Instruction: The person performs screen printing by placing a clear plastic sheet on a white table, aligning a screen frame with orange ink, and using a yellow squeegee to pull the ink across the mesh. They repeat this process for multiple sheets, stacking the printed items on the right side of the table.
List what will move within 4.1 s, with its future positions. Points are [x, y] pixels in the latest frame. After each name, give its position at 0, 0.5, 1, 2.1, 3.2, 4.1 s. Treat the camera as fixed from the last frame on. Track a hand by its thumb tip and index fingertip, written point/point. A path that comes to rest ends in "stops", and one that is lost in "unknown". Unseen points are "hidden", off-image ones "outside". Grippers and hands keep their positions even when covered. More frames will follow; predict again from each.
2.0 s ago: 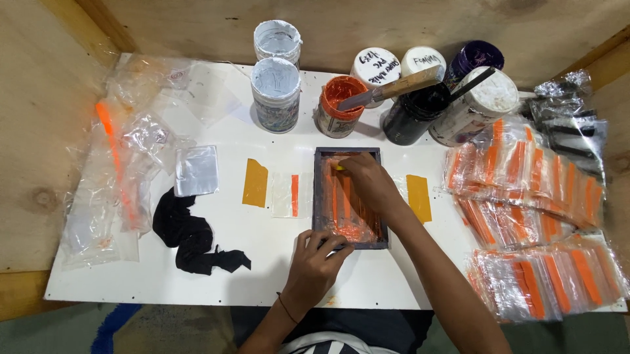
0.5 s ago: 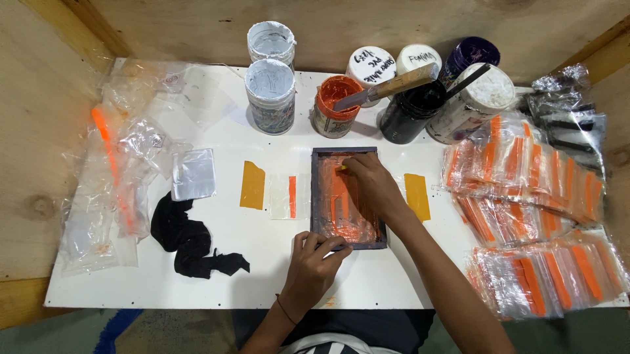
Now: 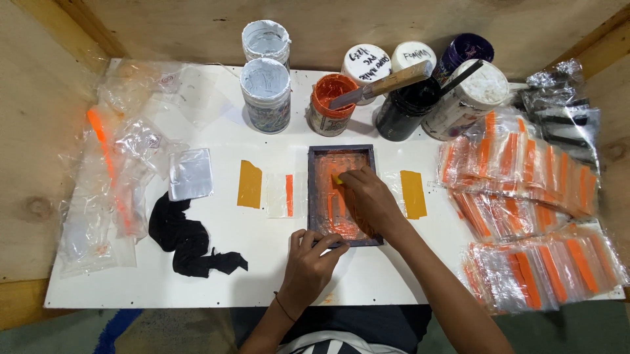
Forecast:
small yellow squeegee: [339, 180] [339, 198] [342, 220] [342, 160] [346, 155] [346, 155]
left hand: [335, 247]/[346, 243] [340, 247]/[345, 244] [341, 248]/[347, 246] [337, 247]/[346, 246] [275, 187]/[279, 174] [276, 190]/[280, 175]
right hand: [342, 189]/[338, 179] [346, 210]/[340, 197] [353, 230]/[341, 218] [353, 169]/[338, 153] [367, 174]/[371, 157] [371, 176]/[375, 158]

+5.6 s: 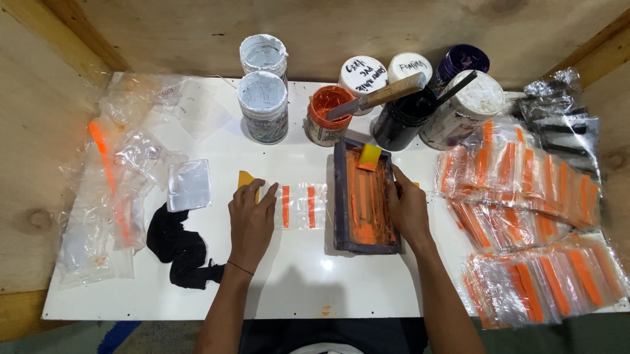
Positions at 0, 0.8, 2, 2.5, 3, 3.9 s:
dark screen printing frame with orange ink: [366, 198] [376, 205] stops
small yellow squeegee: [369, 157] [377, 164] [375, 166] [374, 165] [371, 168] [368, 186]
left hand: [272, 200]/[276, 185] [270, 200]/[274, 184] [271, 199]/[274, 183] [313, 209]/[317, 206] [368, 263]/[370, 256] [364, 260]/[372, 254]
right hand: [390, 181]/[393, 165] [401, 183]/[404, 166] [401, 183]/[405, 167] [386, 175]/[383, 163] [380, 165]/[372, 155] [376, 198]/[368, 185]

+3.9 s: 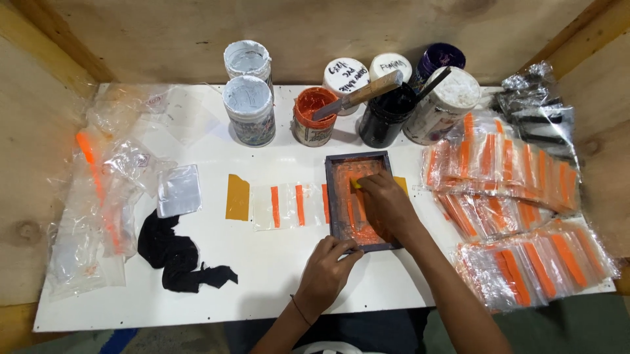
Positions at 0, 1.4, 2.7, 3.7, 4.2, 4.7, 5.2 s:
small yellow squeegee: [356, 184] [365, 231] [359, 162] stops
left hand: [355, 255]/[362, 248] [355, 257]/[360, 248] [349, 248]/[353, 240] [263, 186]/[266, 184] stops
right hand: [365, 194]/[356, 182] [379, 239]/[363, 227] [385, 170]/[389, 154] [386, 174]/[391, 154] stops

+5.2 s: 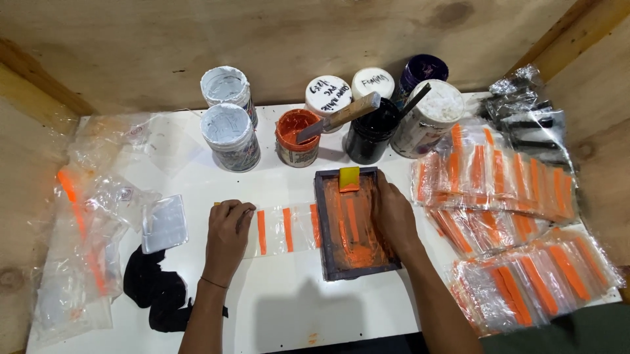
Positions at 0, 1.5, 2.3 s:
dark screen printing frame with orange ink: [355, 223] [358, 221] [338, 261]
small yellow squeegee: [349, 179] [352, 177] [307, 223]
right hand: [376, 195]/[378, 171] [377, 195]/[380, 172] [338, 216]/[325, 194]

